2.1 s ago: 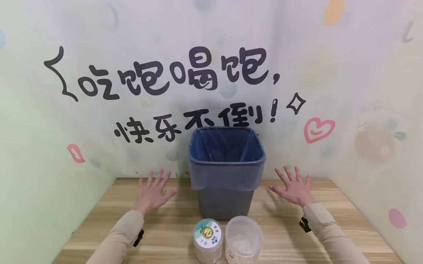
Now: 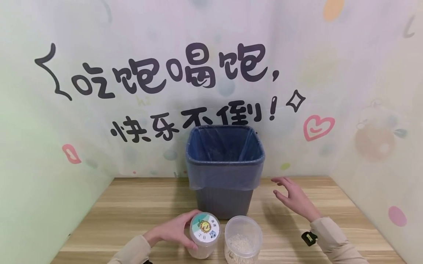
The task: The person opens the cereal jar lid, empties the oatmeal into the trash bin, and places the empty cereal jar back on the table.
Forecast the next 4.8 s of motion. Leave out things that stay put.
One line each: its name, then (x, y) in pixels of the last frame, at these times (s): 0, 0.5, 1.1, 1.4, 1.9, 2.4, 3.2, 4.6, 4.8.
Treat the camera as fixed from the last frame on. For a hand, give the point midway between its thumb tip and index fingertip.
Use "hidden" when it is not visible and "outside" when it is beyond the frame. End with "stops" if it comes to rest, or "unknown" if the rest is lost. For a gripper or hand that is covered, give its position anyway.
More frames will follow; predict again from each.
clear plastic oatmeal jar: (202, 244) (200, 236) (212, 215) (214, 210) (212, 213) (213, 213) (214, 206) (209, 215) (209, 217)
round jar lid with cartoon label: (205, 227) (207, 218) (224, 202) (227, 202) (227, 207) (228, 205) (229, 200) (226, 212) (227, 214)
left hand: (202, 232) (204, 223) (219, 208) (221, 207) (221, 210) (221, 209) (223, 203) (218, 215) (217, 217)
right hand: (272, 185) (261, 188) (233, 199) (225, 201) (221, 207) (223, 202) (223, 199) (227, 217) (228, 218)

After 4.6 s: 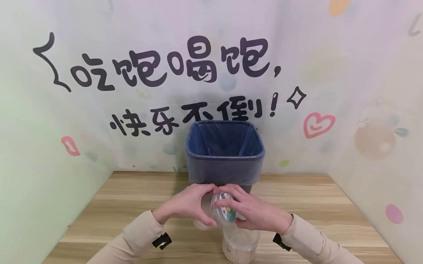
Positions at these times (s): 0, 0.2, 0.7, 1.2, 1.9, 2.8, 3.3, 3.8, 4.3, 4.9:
clear plastic oatmeal jar: (208, 210) (208, 212) (207, 213) (202, 211) (183, 212) (180, 223) (176, 227) (174, 230) (175, 225) (170, 205)
round jar lid with cartoon label: (225, 208) (226, 209) (227, 210) (247, 190) (272, 203) (272, 207) stops
left hand: (217, 210) (217, 212) (217, 210) (204, 207) (185, 208) (182, 218) (178, 222) (175, 226) (177, 222) (170, 203)
right hand: (226, 212) (227, 213) (227, 214) (247, 194) (268, 204) (269, 167) (264, 133) (254, 136) stops

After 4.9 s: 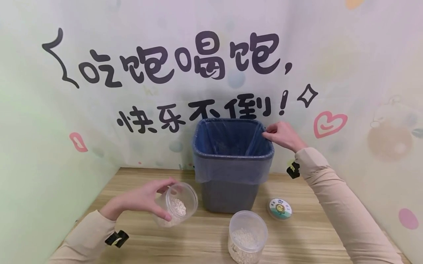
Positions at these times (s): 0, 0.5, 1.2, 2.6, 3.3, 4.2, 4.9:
clear plastic oatmeal jar: (176, 204) (178, 184) (179, 149) (188, 121) (190, 121) (194, 120) (195, 121)
left hand: (177, 202) (178, 183) (180, 147) (192, 118) (194, 118) (198, 118) (199, 120)

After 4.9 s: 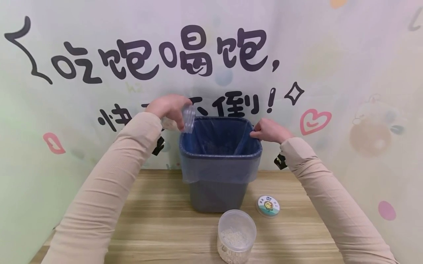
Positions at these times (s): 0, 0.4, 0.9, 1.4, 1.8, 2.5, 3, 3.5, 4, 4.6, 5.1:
clear plastic oatmeal jar: (182, 120) (183, 119) (185, 119) (187, 120) (188, 120) (189, 119) stops

